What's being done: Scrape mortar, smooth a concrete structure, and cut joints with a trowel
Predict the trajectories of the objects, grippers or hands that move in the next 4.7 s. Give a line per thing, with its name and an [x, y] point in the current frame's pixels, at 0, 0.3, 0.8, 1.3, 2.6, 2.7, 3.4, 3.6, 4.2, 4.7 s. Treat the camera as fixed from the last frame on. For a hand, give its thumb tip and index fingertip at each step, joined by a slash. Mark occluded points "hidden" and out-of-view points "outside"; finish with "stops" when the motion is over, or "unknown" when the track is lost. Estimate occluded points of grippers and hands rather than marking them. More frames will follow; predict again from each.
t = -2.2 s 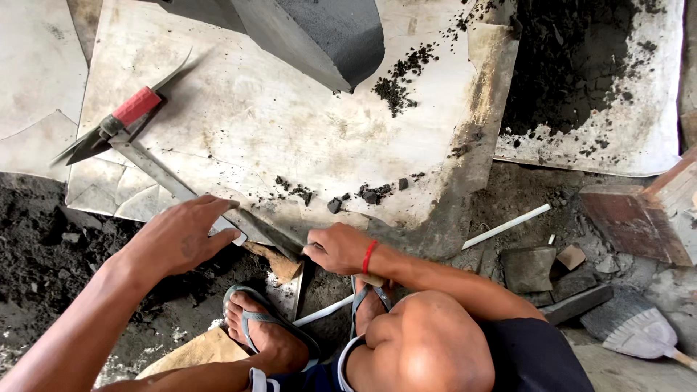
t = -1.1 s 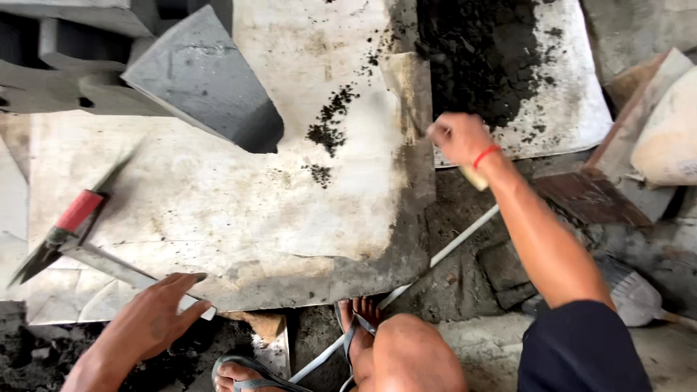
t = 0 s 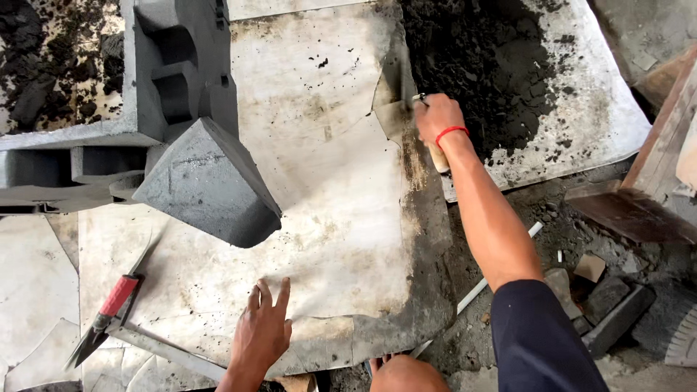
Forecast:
wooden-handled pointing trowel: [416, 100] [319, 109] [385, 56] [396, 104] [186, 309] [173, 311] [110, 316] [93, 308] outside outside
bunch of red-handled trowel, thin blades and metal square: [117, 313] [117, 313] [117, 313] [122, 312] outside outside outside outside hidden hidden
left hand: [289, 323]/[283, 279] [288, 324]/[284, 279] [290, 324]/[284, 280] [112, 307]/[85, 277] outside outside outside outside unknown
right hand: [418, 104]/[419, 120] [323, 106]/[333, 121] [382, 51]/[390, 69] [388, 123]/[394, 121] [219, 329]/[222, 326] [209, 331]/[210, 325] [135, 329]/[126, 311] [115, 332]/[125, 309] outside outside

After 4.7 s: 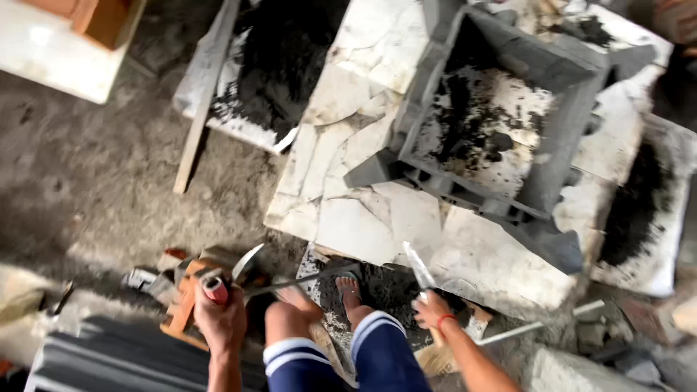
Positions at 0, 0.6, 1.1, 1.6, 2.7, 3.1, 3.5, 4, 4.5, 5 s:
wooden-handled pointing trowel: [424, 282] [385, 308] [370, 244] [367, 235] [326, 197] [324, 191] [324, 190] [326, 194] [324, 191] [334, 192]
bunch of red-handled trowel, thin blades and metal square: [227, 290] [255, 95] [307, 121] [335, 127] stops
left hand: [231, 291]/[221, 284] [260, 99]/[263, 89] [305, 121]/[311, 123] [334, 128]/[339, 134] [340, 188]/[347, 180] [344, 187]/[350, 183] stops
right hand: [413, 303]/[418, 301] [350, 295]/[360, 310] [363, 227]/[367, 239] [360, 226]/[363, 228] [318, 203]/[320, 202] [318, 199]/[320, 197] [318, 197]/[321, 196] [320, 201]/[321, 198] [318, 198]/[321, 197] [328, 197]/[328, 194]

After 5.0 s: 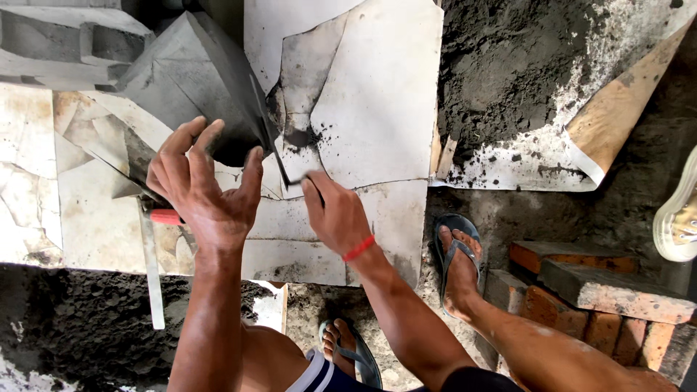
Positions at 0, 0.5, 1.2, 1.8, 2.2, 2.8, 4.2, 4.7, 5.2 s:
wooden-handled pointing trowel: [283, 172] [279, 175] [280, 189] [275, 163] [276, 174] [275, 140] [272, 180] [270, 162] [267, 143]
left hand: [256, 145]/[222, 127] [246, 154]/[195, 129] [232, 194]/[210, 179] [235, 196]/[220, 183] [235, 202]/[223, 190] [233, 201]/[217, 186] [235, 195]/[216, 181] [234, 198]/[216, 186] [239, 199]/[224, 182]
right hand: [303, 185]/[299, 184] [299, 190]/[297, 187] [305, 204]/[300, 199] [297, 175]/[291, 171] [299, 186]/[298, 179] [295, 150]/[292, 152] [294, 193]/[290, 190] [287, 175]/[284, 178] [290, 153]/[287, 148]

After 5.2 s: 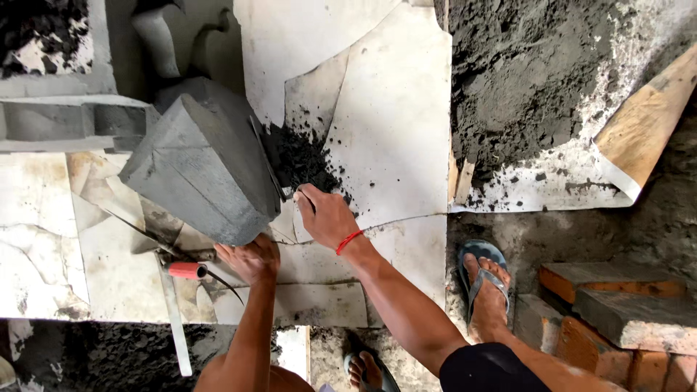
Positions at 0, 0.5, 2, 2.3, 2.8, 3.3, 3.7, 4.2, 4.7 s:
wooden-handled pointing trowel: [278, 187] [277, 189] [291, 192] [344, 181] [289, 183] [302, 161] [434, 140] [448, 13] [400, 177]
left hand: [254, 237]/[239, 222] [255, 241]/[235, 221] [252, 236]/[235, 224] [251, 236]/[235, 228] [254, 233]/[239, 223] [253, 236]/[236, 224] [248, 236]/[239, 230] [246, 239]/[239, 227] [256, 273]/[255, 275]
right hand: [302, 197]/[298, 188] [302, 202]/[298, 198] [309, 204]/[310, 198] [358, 187]/[358, 182] [306, 194]/[308, 189] [315, 177]/[314, 173] [438, 151]/[436, 153] [450, 52]/[441, 38] [388, 225]/[399, 208]

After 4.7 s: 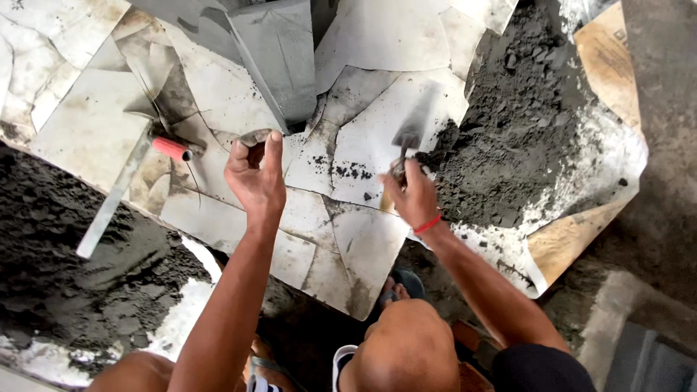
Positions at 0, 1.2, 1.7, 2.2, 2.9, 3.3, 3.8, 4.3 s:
wooden-handled pointing trowel: [406, 144] [334, 168] [322, 155] [325, 160] [309, 154] [312, 144] [306, 141] [305, 136]
left hand: [279, 131]/[272, 138] [281, 114]/[279, 120] [252, 123]/[266, 122] [254, 129]/[271, 125] [249, 130]/[265, 137] [249, 137]/[264, 144] [247, 144]/[253, 147] [236, 156]/[232, 147]
right hand: [378, 177]/[391, 171] [335, 210]/[336, 193] [320, 193]/[322, 180] [324, 199]/[325, 187] [310, 198]/[314, 190] [305, 175]/[310, 168] [306, 186]/[307, 186] [301, 172]/[310, 163]

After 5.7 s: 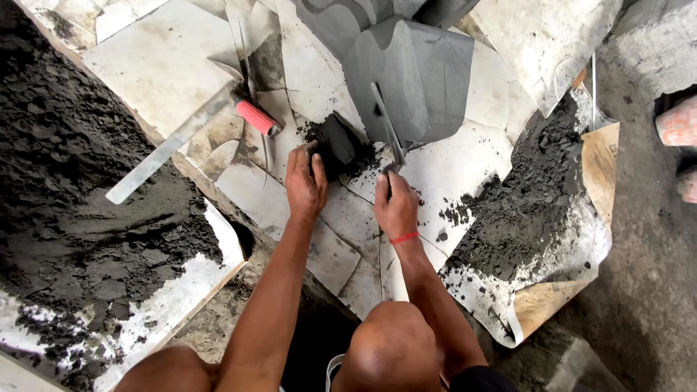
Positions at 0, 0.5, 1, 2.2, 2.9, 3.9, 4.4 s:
wooden-handled pointing trowel: [392, 144] [381, 133] [377, 136] [373, 130] [382, 155] [391, 147] [383, 147]
right hand: [383, 176]/[385, 172] [372, 162]/[378, 158] [367, 164]/[373, 160] [362, 153]/[368, 150] [376, 185]/[379, 183] [383, 178]/[386, 175] [374, 173]/[378, 169]

